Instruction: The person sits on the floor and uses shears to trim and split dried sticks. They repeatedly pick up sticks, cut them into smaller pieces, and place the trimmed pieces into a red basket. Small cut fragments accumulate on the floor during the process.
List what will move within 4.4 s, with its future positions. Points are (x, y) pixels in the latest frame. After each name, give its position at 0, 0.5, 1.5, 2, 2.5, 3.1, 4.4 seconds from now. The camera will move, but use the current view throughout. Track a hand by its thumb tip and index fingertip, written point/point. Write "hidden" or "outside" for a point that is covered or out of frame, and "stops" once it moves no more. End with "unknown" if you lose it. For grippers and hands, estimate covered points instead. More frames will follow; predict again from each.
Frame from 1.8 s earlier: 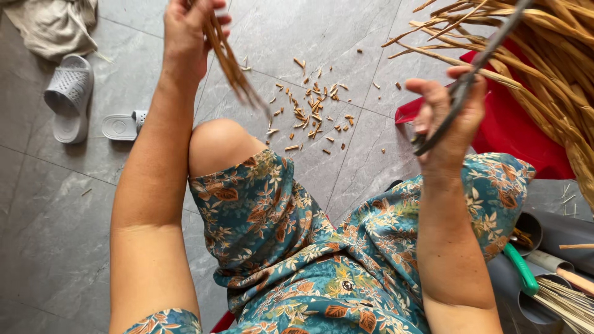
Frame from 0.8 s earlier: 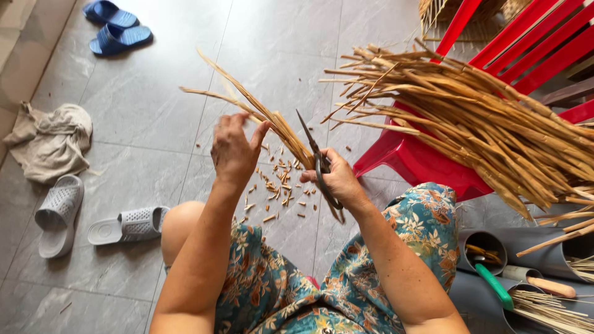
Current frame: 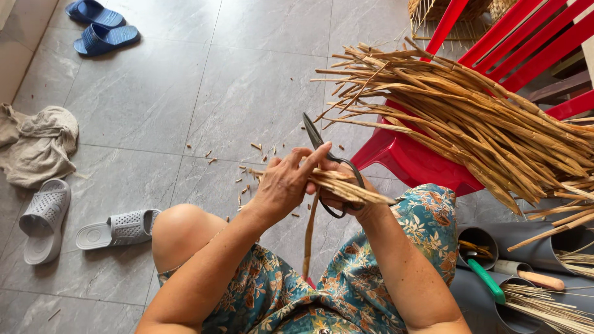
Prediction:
dark metal shears: (327, 158) (329, 151) (394, 139) (369, 140) (339, 151) (355, 144) (322, 161)
small bunch of dried stalks: (320, 179) (290, 147) (273, 148) (290, 153) (288, 160) (286, 155) (284, 152)
left hand: (307, 179)/(325, 145) (290, 152)/(280, 149) (294, 152)/(301, 149) (304, 155)/(314, 148) (307, 151)/(318, 151) (313, 159)/(311, 158) (310, 154)/(311, 151)
right hand: (328, 158)/(312, 169) (320, 174)/(318, 160) (363, 145)/(380, 140) (343, 148)/(358, 140) (316, 165)/(328, 153) (332, 154)/(343, 136) (305, 179)/(313, 160)

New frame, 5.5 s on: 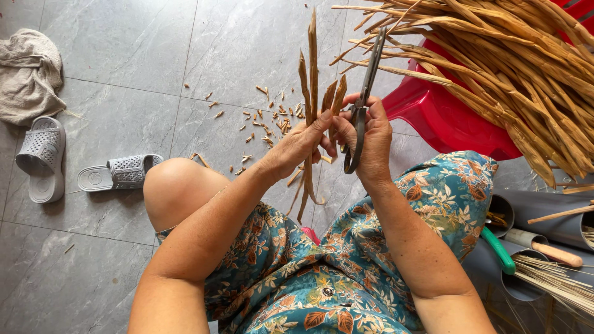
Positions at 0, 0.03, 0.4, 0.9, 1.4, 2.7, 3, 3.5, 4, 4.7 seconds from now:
dark metal shears: (361, 105) (360, 106) (372, 102) (371, 99) (396, 94) (378, 91) (380, 94) (337, 112) (339, 110) (347, 106)
small bunch of dried stalks: (312, 116) (312, 116) (316, 115) (325, 129) (321, 124) (316, 130) (304, 128) stops
left hand: (327, 113)/(343, 132) (327, 114)/(343, 129) (330, 115)/(338, 107) (342, 129)/(340, 134) (335, 128)/(328, 152) (337, 128)/(340, 126) (327, 115)/(325, 110) (314, 103)/(318, 102) stops
right hand: (335, 117)/(348, 101) (334, 118)/(347, 101) (345, 110)/(360, 95) (347, 109)/(362, 93) (366, 100)/(385, 84) (351, 109)/(367, 84) (353, 106)/(368, 86) (313, 134)/(333, 107) (315, 130)/(334, 114) (322, 125)/(338, 112)

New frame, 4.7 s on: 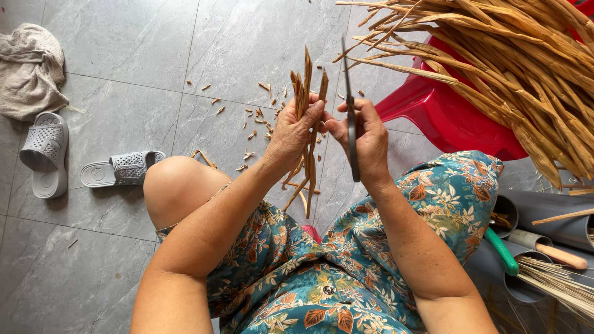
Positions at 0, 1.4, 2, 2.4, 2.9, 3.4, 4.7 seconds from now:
dark metal shears: (350, 104) (334, 109) (334, 107) (333, 106) (331, 107) (333, 106) (374, 89)
small bunch of dried stalks: (305, 125) (300, 126) (301, 126) (301, 128) (300, 128) (300, 128) (357, 84)
left hand: (318, 103)/(322, 100) (319, 104)/(315, 97) (315, 101)/(320, 98) (315, 104)/(318, 101) (314, 102)/(317, 101) (315, 104)/(319, 103) (309, 83)/(317, 93)
right hand: (324, 122)/(341, 110) (312, 132)/(337, 111) (308, 134)/(339, 105) (304, 136)/(339, 101) (307, 133)/(335, 110) (311, 132)/(336, 109) (342, 93)/(360, 78)

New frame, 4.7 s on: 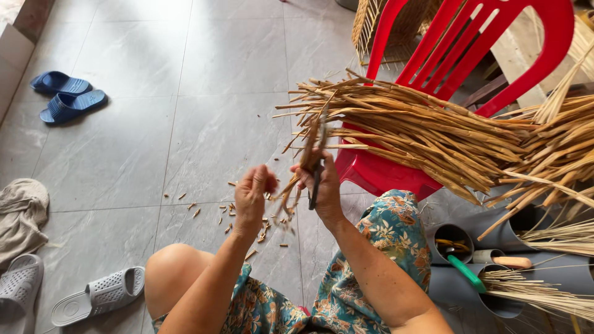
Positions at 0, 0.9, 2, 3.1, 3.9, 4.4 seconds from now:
dark metal shears: (318, 162) (294, 234) (329, 183) (325, 184) (272, 195) (311, 192)
small bunch of dried stalks: (304, 162) (235, 177) (252, 199) (242, 198) (223, 189) (296, 187)
left hand: (266, 170)/(276, 176) (218, 142)/(228, 143) (265, 178)/(277, 192) (257, 186)/(266, 200) (219, 157)/(234, 166) (267, 176)/(260, 155)
right hand: (295, 172)/(305, 157) (290, 248)/(285, 234) (325, 196)/(318, 179) (314, 190)/(315, 182) (257, 228)/(268, 195) (288, 196)/(290, 179)

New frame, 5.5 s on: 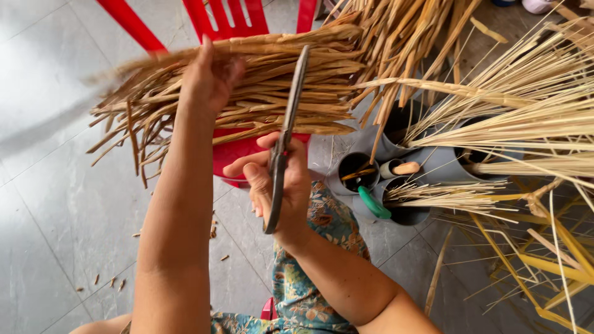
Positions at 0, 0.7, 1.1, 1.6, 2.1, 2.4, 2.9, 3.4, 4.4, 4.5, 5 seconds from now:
dark metal shears: (281, 148) (271, 141) (276, 137) (328, 140) (350, 139) (342, 139) (331, 136) (347, 127) (169, 190) (169, 184) (164, 170)
large bundle of dried stalks: (408, 39) (408, 39) (408, 39) (408, 39) outside outside outside outside (140, 240) (149, 239) (145, 252)
left hand: (202, 30)/(222, 29) (259, 57)/(241, 28) (275, 67)/(262, 35) (411, 6)/outside (399, 7)/outside outside outside outside (150, 279)/(120, 238) (145, 268)/(120, 227) (135, 251)/(145, 223)
right hand: (256, 164)/(265, 144) (246, 156)/(253, 141) (252, 149)/(258, 134) (304, 142)/(307, 130) (319, 138)/(326, 124) (312, 141)/(317, 125) (301, 138)/(307, 125) (317, 126)/(327, 112) (146, 226)/(151, 192) (152, 219)/(159, 197) (154, 200)/(154, 175)

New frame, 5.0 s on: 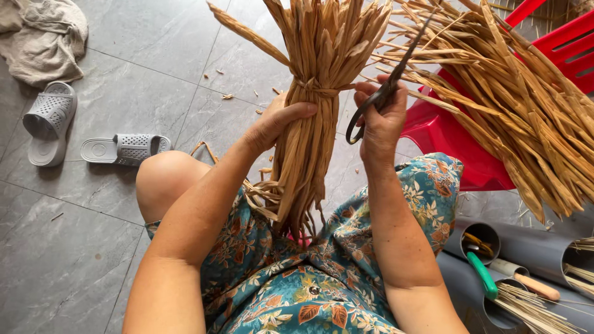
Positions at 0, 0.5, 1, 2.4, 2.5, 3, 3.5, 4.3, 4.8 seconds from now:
dark metal shears: (390, 85) (375, 90) (442, 95) (385, 97) (416, 94) (356, 96) (353, 95) (362, 109) (337, 149)
large bundle of dried stalks: (311, 116) (315, 131) (304, 138) (299, 135) (292, 125) (284, 110) (232, 97) (186, 130) (187, 134)
thin dried binding strand: (317, 90) (320, 108) (322, 113) (319, 110) (310, 105) (309, 91) (303, 94) (319, 124) (315, 185)
left hand: (312, 109)/(321, 96) (323, 131)/(330, 113) (320, 139)/(325, 118) (314, 134)/(312, 115) (309, 127)/(305, 108) (304, 105)/(281, 80) (248, 66)/(226, 38) (256, 144)/(242, 125) (236, 130)/(236, 130)
right hand: (356, 94)/(376, 79) (345, 102)/(367, 89) (390, 93)/(421, 89) (357, 99)/(379, 95) (377, 94)/(400, 91) (327, 107)/(347, 96) (327, 109)/(343, 98) (341, 122)/(355, 111) (343, 166)/(345, 147)

